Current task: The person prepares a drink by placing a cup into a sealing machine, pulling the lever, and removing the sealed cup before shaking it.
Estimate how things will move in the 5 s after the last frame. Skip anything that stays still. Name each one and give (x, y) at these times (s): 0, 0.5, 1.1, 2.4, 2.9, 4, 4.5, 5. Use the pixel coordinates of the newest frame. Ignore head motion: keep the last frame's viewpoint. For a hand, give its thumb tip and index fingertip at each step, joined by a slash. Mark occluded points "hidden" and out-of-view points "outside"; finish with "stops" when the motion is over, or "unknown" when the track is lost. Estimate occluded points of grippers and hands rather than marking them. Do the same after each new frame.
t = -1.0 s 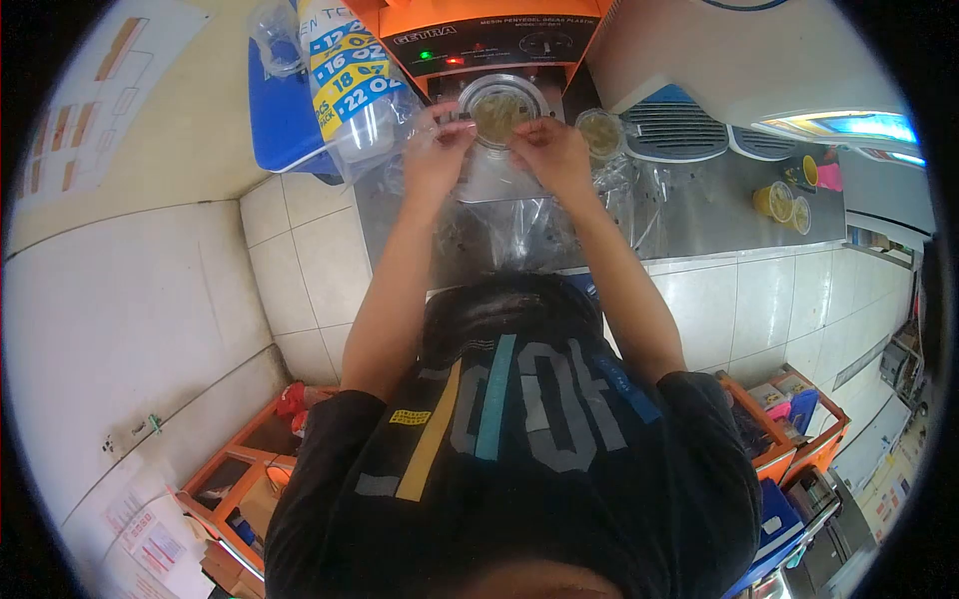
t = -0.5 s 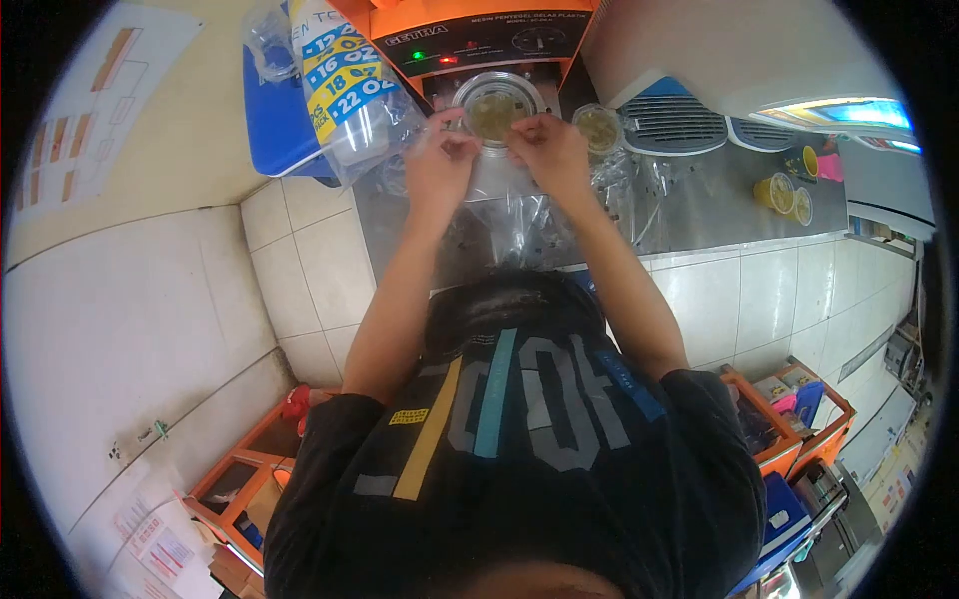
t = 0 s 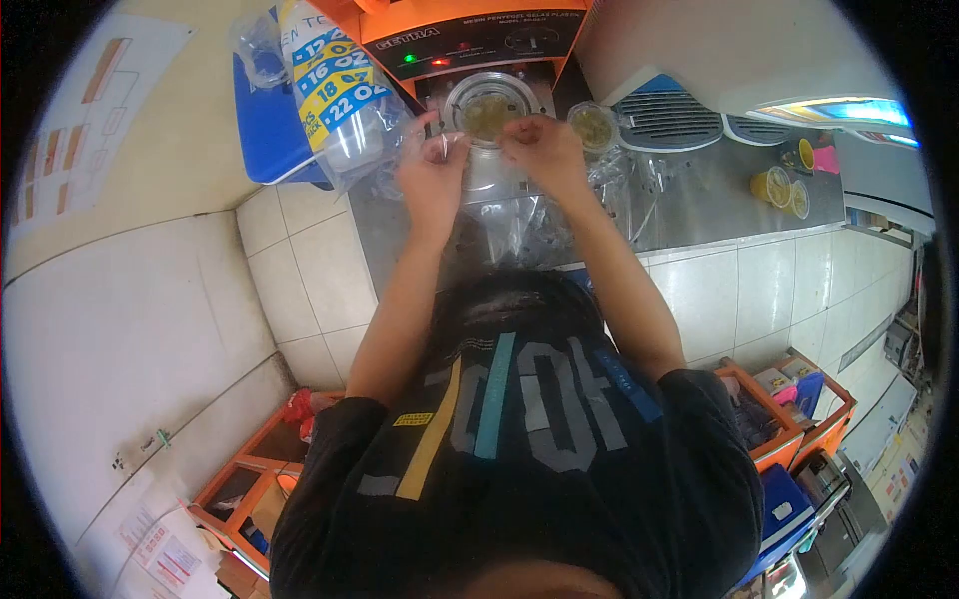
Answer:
clear plastic sealing film: (485, 154) (486, 154) (463, 166) (470, 168) (476, 168) (511, 154) (496, 152) (491, 170)
left hand: (465, 142)/(440, 120) (478, 149)/(460, 122) (434, 135)/(443, 116) (469, 146)/(469, 124) (478, 155)/(479, 142) (484, 154)/(484, 143) (461, 155)/(457, 139) (464, 198)/(439, 173)
right hand: (505, 142)/(510, 133) (499, 141)/(505, 135) (455, 169)/(483, 135) (501, 135)/(512, 132) (497, 161)/(515, 147) (555, 113)/(560, 106) (541, 135)/(552, 119) (542, 175)/(545, 169)

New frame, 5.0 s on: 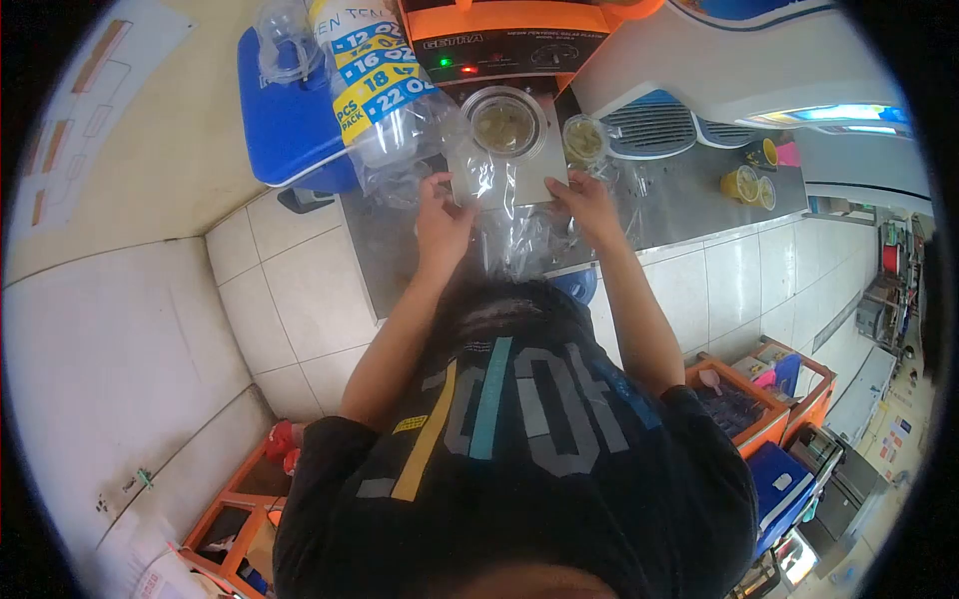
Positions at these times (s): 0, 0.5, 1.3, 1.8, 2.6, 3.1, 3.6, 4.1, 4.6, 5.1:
clear plastic cup of yellow-green drink: (502, 124) (503, 125) (508, 130) (504, 126) (501, 125) (523, 126) (537, 163) (581, 188) (592, 204) (597, 210)
clear plastic sealing film: (502, 177) (498, 184) (453, 173) (448, 177) (428, 182) (429, 211) (429, 211) (429, 211) hidden hidden
left hand: (475, 205)/(449, 180) (468, 181)/(463, 183) (443, 178)/(430, 177) (451, 193)/(442, 194) (437, 192)/(414, 187) (496, 147)/(488, 135) (566, 217)/(540, 144) (590, 233)/(580, 153) (580, 221)/(620, 186) (596, 197)/(617, 193)
right hand: (549, 181)/(549, 176) (526, 161)/(545, 119) (509, 160)/(542, 149) (521, 156)/(526, 177) (524, 156)/(517, 145) (527, 167)/(517, 155) (548, 195)/(546, 181) (649, 216)/(636, 174) (638, 198)/(605, 174) (646, 208)/(604, 172)

